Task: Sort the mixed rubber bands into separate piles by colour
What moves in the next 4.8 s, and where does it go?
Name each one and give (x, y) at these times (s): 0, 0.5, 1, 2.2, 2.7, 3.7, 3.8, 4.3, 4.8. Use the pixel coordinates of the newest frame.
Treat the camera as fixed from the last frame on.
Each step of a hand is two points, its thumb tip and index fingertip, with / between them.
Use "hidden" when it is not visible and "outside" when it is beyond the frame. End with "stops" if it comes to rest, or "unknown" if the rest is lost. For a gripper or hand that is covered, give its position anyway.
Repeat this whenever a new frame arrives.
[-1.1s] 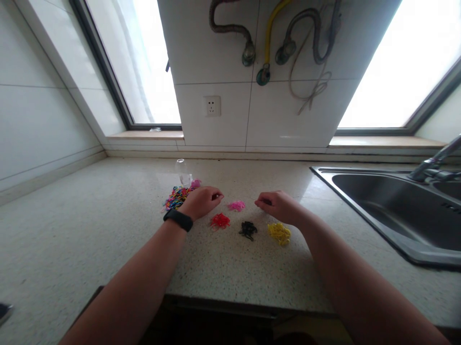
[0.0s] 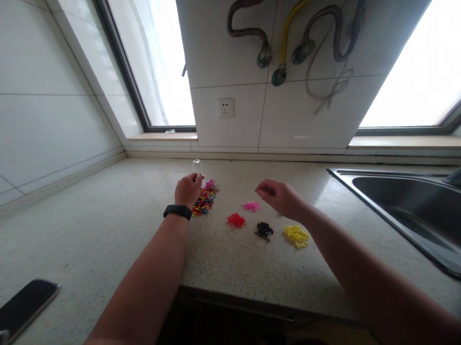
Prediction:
yellow rubber band: hidden hidden hidden (225, 191) (290, 187) (290, 204) (292, 205) (298, 227) hidden
right hand: (258, 193)/(257, 195) (213, 193)/(213, 191) (208, 192)/(208, 191) (225, 189)/(224, 190) (294, 187)/(290, 188) (294, 203)/(293, 207) (294, 206)/(294, 210) (300, 226)/(301, 228) (296, 212)/(308, 221)

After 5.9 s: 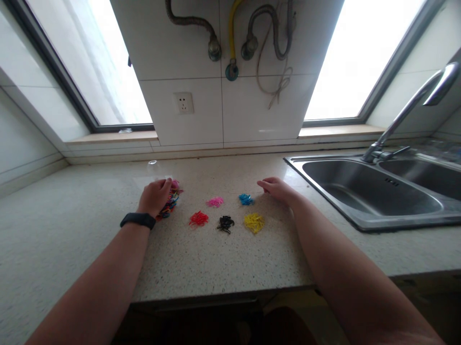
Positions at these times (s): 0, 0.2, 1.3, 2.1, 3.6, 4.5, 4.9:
yellow rubber band: hidden hidden hidden (187, 185) (252, 220) hidden hidden
left hand: (171, 180)/(175, 187) (170, 179)/(175, 187) (175, 190)/(172, 193) (189, 185)/(189, 187) (253, 221)/(252, 221) (165, 178)/(168, 178) (164, 178)/(166, 179)
right hand: (257, 182)/(265, 191) (257, 182)/(265, 191) (256, 182)/(262, 191) (256, 182)/(261, 191) (255, 183)/(260, 191) (255, 185)/(259, 193) (223, 183)/(224, 187)

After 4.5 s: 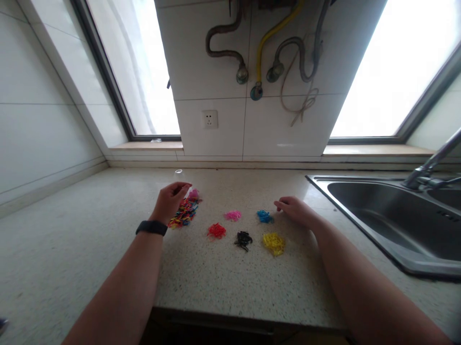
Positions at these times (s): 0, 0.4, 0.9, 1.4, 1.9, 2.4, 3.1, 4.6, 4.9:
blue rubber band: hidden hidden hidden hidden hidden (238, 208) (260, 210) (265, 214) hidden
left hand: (189, 188)/(192, 187) (188, 187)/(189, 188) (187, 186)/(189, 186) (190, 188)/(191, 188) (191, 189)/(192, 189) (195, 191)/(196, 192) (198, 192)/(199, 192) stops
right hand: (275, 203)/(279, 211) (243, 198)/(243, 202) (201, 206)/(197, 204) (201, 204)/(200, 205) (203, 205)/(202, 206) (242, 208)/(243, 207) (263, 213)/(269, 209) (267, 212)/(265, 212) (270, 206)/(268, 205)

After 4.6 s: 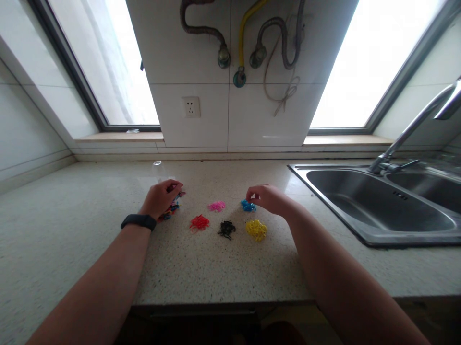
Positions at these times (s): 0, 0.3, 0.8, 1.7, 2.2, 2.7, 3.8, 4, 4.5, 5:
red rubber band: hidden hidden hidden hidden hidden hidden (226, 201) (225, 196) (223, 207) (221, 211)
left hand: (181, 186)/(182, 187) (180, 186)/(181, 186) (176, 190)/(172, 194) (172, 191)/(170, 192) (177, 184)/(177, 187) (172, 187)/(172, 189) (223, 199)/(223, 196) (219, 199)/(218, 195) (216, 212)/(215, 207) (214, 210)/(215, 207)
right hand: (251, 201)/(248, 201) (254, 194)/(252, 194) (256, 189)/(256, 189) stops

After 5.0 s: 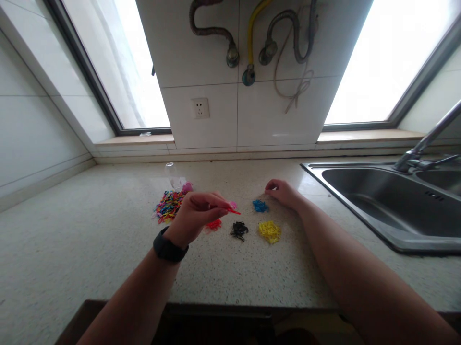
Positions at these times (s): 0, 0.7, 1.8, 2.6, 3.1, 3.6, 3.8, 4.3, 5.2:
black rubber band: hidden hidden hidden hidden hidden (189, 201) (191, 200) (225, 191) (259, 188)
left hand: (229, 212)/(229, 208) (224, 209)/(226, 207) (199, 202)/(197, 202) (177, 179)/(183, 184) (177, 178)/(182, 183) (177, 178)/(183, 183) (177, 178)/(183, 184) (178, 179)/(183, 185) (180, 181)/(184, 185)
right hand: (267, 191)/(266, 191) (267, 191)/(266, 191) (267, 191)/(267, 192) (229, 194)/(228, 193) (190, 205)/(192, 204) (193, 200)/(194, 200) (197, 200)/(197, 199) (229, 194)/(229, 194) (263, 191)/(260, 194)

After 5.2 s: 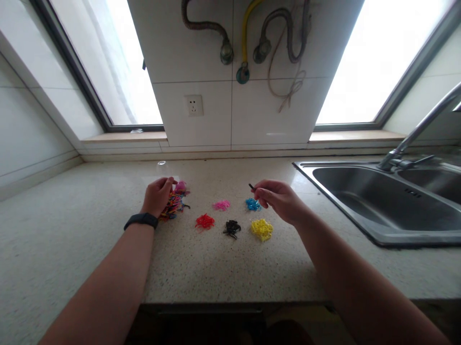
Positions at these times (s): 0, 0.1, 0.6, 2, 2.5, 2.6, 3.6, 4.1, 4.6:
black rubber band: (251, 187) (252, 186) (238, 209) hidden hidden hidden hidden hidden hidden
left hand: (172, 180)/(177, 184) (172, 180)/(177, 184) (173, 180)/(177, 185) (177, 181)/(180, 186) (185, 200)/(187, 200) (185, 202)/(187, 202) (184, 202)/(184, 204) (187, 190)/(186, 193) (191, 187)/(191, 190)
right hand: (255, 190)/(253, 193) (256, 190)/(253, 193) (244, 209)/(241, 211) (253, 198)/(252, 200) (258, 188)/(257, 190) stops

